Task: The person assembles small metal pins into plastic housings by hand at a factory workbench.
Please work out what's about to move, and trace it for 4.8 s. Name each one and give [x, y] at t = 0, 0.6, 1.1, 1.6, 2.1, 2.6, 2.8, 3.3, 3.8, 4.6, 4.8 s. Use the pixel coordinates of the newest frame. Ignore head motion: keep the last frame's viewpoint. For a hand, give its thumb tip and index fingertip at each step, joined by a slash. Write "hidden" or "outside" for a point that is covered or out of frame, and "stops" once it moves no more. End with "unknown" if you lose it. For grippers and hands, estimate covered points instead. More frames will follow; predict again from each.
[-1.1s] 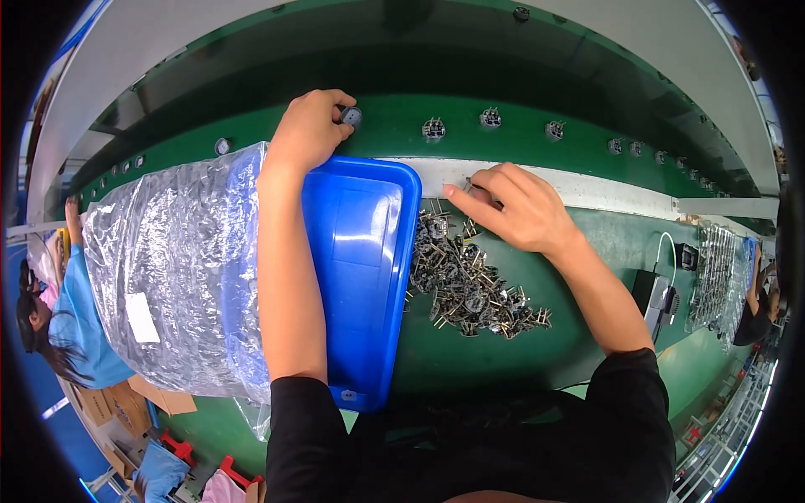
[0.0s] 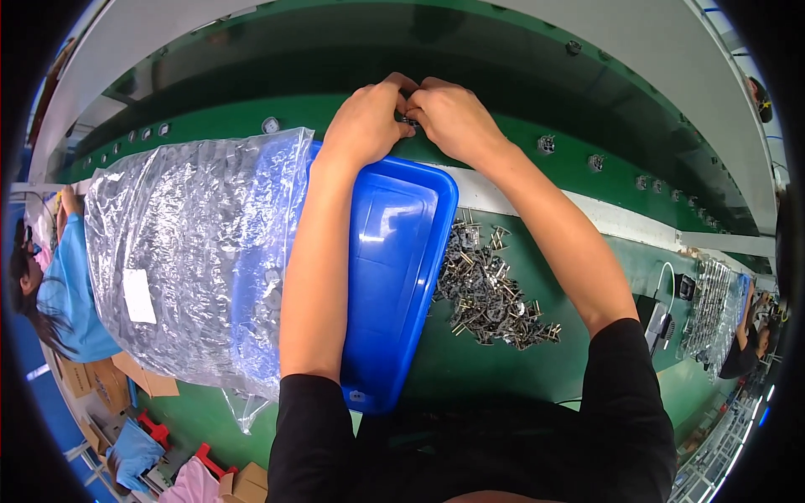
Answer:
round gray plastic housing: [409, 121] [474, 130] [474, 130] [474, 130] [474, 130] [474, 130] [474, 130] hidden hidden hidden hidden
round gray plastic housing: [270, 126] [270, 126] [291, 108] [296, 114] [316, 119] [327, 118] [327, 118] [327, 118] [327, 118] hidden hidden
round gray plastic housing: [163, 130] [163, 130] [163, 130] [163, 130] [163, 130] [163, 130] [172, 127] [184, 124] [181, 133] [170, 145] [169, 149]
black insert with metal pins: [411, 117] [475, 126] [475, 126] [475, 126] [475, 126] [475, 126] [475, 126] hidden hidden hidden hidden
black insert with metal pins: hidden [508, 224] [401, 159] [301, 110] [319, 115] [326, 114] [326, 114] [326, 114] [326, 114] hidden hidden
black insert with metal pins: hidden hidden hidden hidden hidden hidden [506, 249] [444, 207] [271, 109] [220, 110] [221, 112]
left hand: [407, 130]/[408, 92] [268, 126]/[267, 97] [297, 125]/[287, 105] [304, 134]/[302, 111] [320, 127]/[317, 108] [278, 102]/[267, 86] [209, 109]/[203, 99] [200, 134]/[196, 108] [210, 130]/[204, 107] [220, 127]/[216, 109] [221, 127]/[217, 108]
right hand: [414, 114]/[416, 113] [518, 232]/[502, 221] [390, 111]/[394, 106] [310, 106]/[313, 104] [333, 103]/[335, 101] [513, 238]/[529, 231] [506, 255]/[515, 244] [446, 200]/[436, 191] [261, 104]/[264, 100] [226, 103]/[225, 101] [226, 103]/[225, 101]

